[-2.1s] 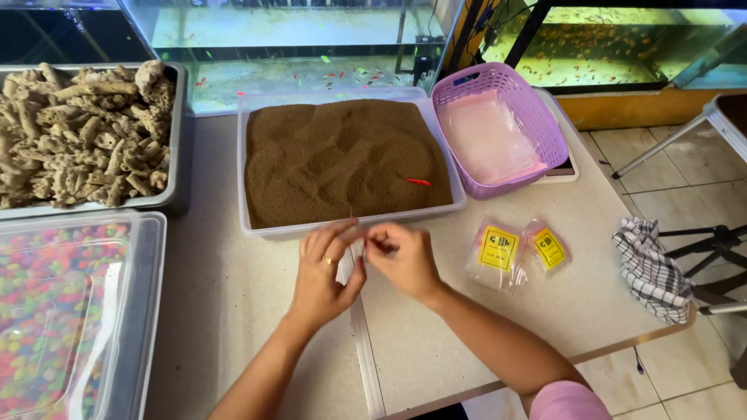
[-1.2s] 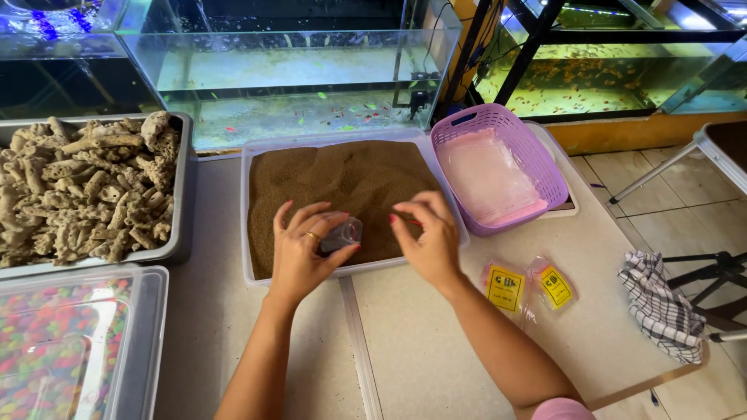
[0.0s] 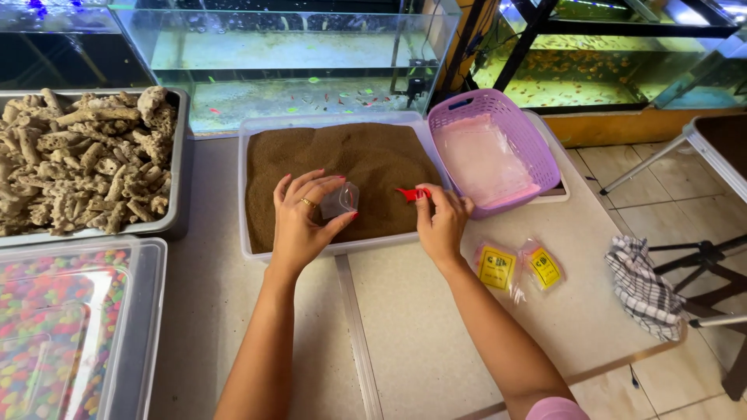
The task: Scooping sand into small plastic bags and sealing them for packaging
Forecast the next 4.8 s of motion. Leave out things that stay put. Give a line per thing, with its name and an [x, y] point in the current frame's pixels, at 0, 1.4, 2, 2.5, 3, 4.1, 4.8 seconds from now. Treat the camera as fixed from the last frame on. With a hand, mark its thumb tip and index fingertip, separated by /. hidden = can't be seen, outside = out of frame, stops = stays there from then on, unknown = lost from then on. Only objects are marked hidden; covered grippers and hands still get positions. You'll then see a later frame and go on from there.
small clear zip bag: [337, 202] [316, 272] [337, 361] [338, 232] [331, 186] [317, 203] [319, 201]
red plastic measuring spoon: [411, 194] [399, 252] [414, 316] [432, 220] [420, 181] [406, 192] [416, 186]
left hand: [356, 214]/[343, 183] [337, 286]/[322, 251] [353, 372]/[336, 345] [357, 249]/[340, 214] [348, 197]/[334, 168] [336, 213]/[321, 184] [339, 212]/[320, 182]
right hand: [419, 192]/[417, 188] [406, 266]/[404, 253] [426, 344]/[419, 327] [437, 240]/[435, 226] [425, 195]/[423, 183] [412, 201]/[411, 195] [425, 194]/[424, 187]

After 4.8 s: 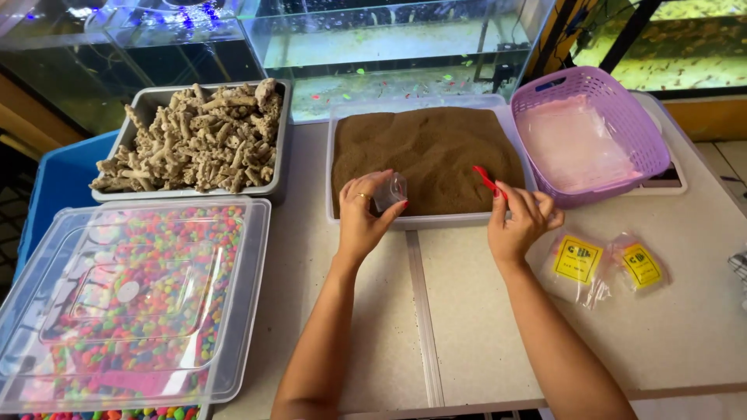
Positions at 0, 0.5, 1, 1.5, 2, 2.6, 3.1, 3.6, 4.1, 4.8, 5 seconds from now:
small clear zip bag: [389, 192] [396, 182] [410, 181] [412, 182] [409, 181] [413, 185] [413, 188] [415, 187] [412, 180] stops
red plastic measuring spoon: [488, 182] [468, 177] [467, 178] [466, 179] [467, 172] [473, 171] [458, 170] [444, 168] [472, 155] [465, 189] [467, 186]
left hand: [407, 204]/[391, 174] [414, 195]/[398, 163] [429, 194]/[415, 163] [429, 193]/[416, 167] [428, 192]/[413, 163] [431, 197]/[416, 168] [434, 197]/[419, 170] [434, 196]/[422, 170] [431, 189]/[414, 165] stops
right hand: [498, 190]/[498, 184] [479, 177]/[480, 174] [479, 173]/[476, 173] [485, 172]/[478, 170] [496, 165]/[487, 161] [505, 165]/[497, 160] [487, 156]/[478, 154] [457, 156]/[457, 152] [495, 147]/[492, 146] [481, 180]/[475, 183] [489, 178]/[481, 181]

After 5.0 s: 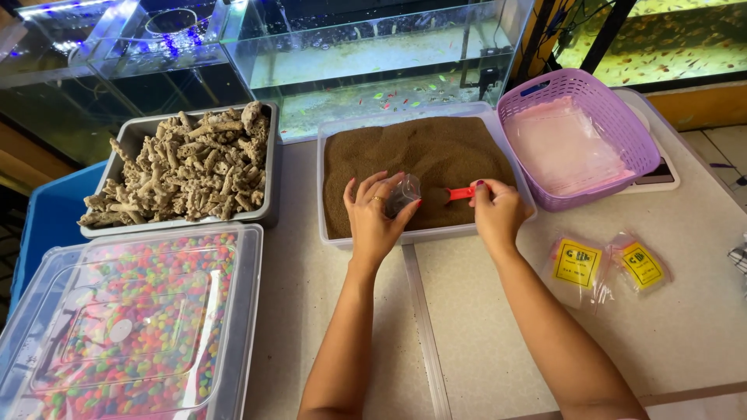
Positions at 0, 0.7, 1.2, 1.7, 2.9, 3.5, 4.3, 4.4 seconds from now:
red plastic measuring spoon: [458, 194] [463, 187] [445, 179] [426, 183] [459, 190] [461, 188] [442, 179] [440, 180]
right hand: [478, 185]/[471, 187] [492, 178]/[483, 177] [475, 164]/[465, 164] [440, 173]/[439, 171] [474, 183]/[476, 181] [489, 179]/[481, 179] [470, 165]/[462, 165] [458, 166]/[456, 165]

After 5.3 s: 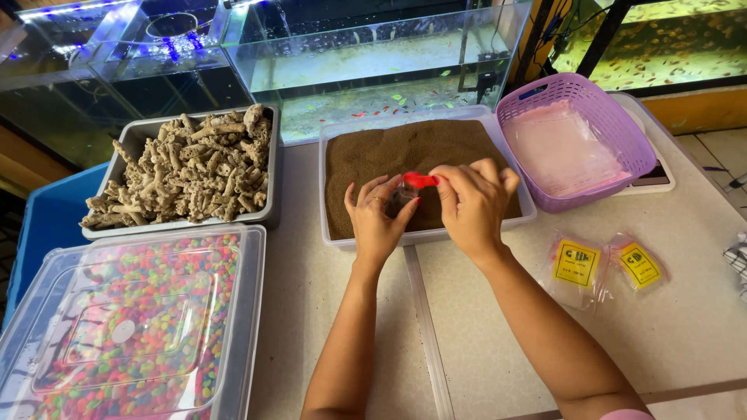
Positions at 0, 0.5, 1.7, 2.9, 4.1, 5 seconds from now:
small clear zip bag: [402, 196] [376, 191] [400, 195] [415, 200] stops
red plastic measuring spoon: [427, 181] [459, 192] [481, 219] [452, 204] [448, 204] [456, 204]
left hand: [418, 201]/[401, 181] [374, 182]/[367, 168] [424, 193]/[404, 179] [407, 190]/[406, 188] [422, 197]/[418, 194] [406, 196]/[405, 198]
right hand: [437, 175]/[434, 173] [474, 186]/[473, 185] [408, 212]/[417, 182] [425, 191]/[424, 189] [424, 193]/[424, 196] [432, 191]/[431, 193]

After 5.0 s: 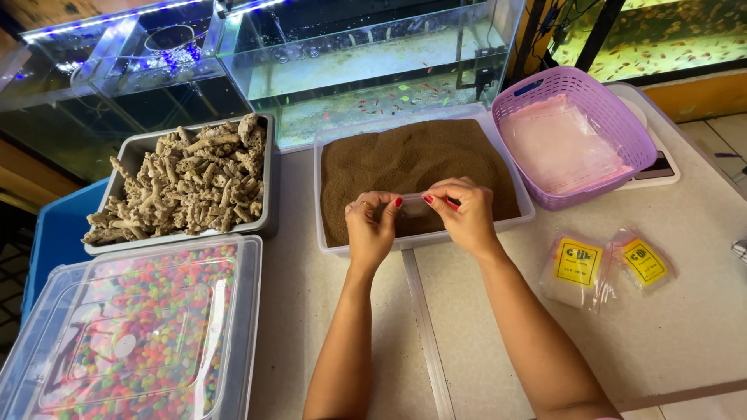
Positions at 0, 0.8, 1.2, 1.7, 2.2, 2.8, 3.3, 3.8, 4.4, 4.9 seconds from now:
small clear zip bag: [412, 209] [418, 210] [414, 206] [416, 207] [373, 226] [279, 298] [282, 305] [285, 312] stops
small clear zip bag: hidden hidden hidden hidden hidden hidden hidden hidden [599, 275] [625, 285]
left hand: [400, 200]/[399, 203] [418, 200]/[417, 201] [408, 199]/[408, 201] [403, 197]/[406, 201] [358, 211]/[363, 212] [290, 291]/[280, 289] [312, 294]/[272, 287] [353, 286]/[342, 270] [429, 276]/[429, 268] [440, 262]/[436, 253]
right hand: [426, 194]/[425, 196] [420, 200]/[422, 198] [425, 197]/[424, 193] [427, 196]/[426, 193] [452, 201]/[447, 191] [482, 290]/[474, 285] [620, 288]/[613, 270] [597, 272]/[594, 269] [592, 269]/[595, 264] [638, 275]/[645, 274]

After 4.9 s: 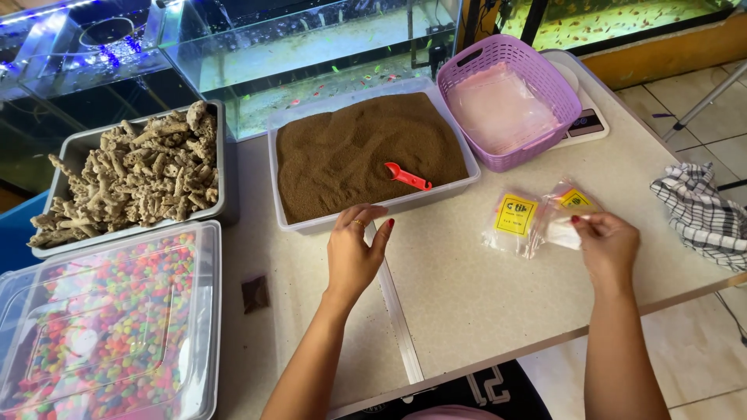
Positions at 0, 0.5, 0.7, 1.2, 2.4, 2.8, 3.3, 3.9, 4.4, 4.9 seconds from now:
small clear zip bag: [565, 231] [482, 181] [417, 190] [369, 168] [354, 168] [360, 158] [360, 150] [349, 153] stops
left hand: [389, 220]/[386, 214] [420, 189]/[424, 173] [403, 175]/[407, 159] [355, 172]/[355, 170] [372, 171]/[368, 171] [363, 167]/[360, 173] [360, 168]/[353, 171] [363, 167]/[363, 169] [361, 165]/[365, 161] [357, 166]/[357, 169]
right hand: [574, 221]/[580, 219] [488, 186]/[487, 180] [414, 183]/[410, 184] [372, 159]/[371, 150] [369, 168]/[364, 162] [371, 165]/[366, 160] [375, 161]/[368, 157] [373, 162]/[368, 154] [357, 172]/[363, 151] [370, 161]/[364, 151]

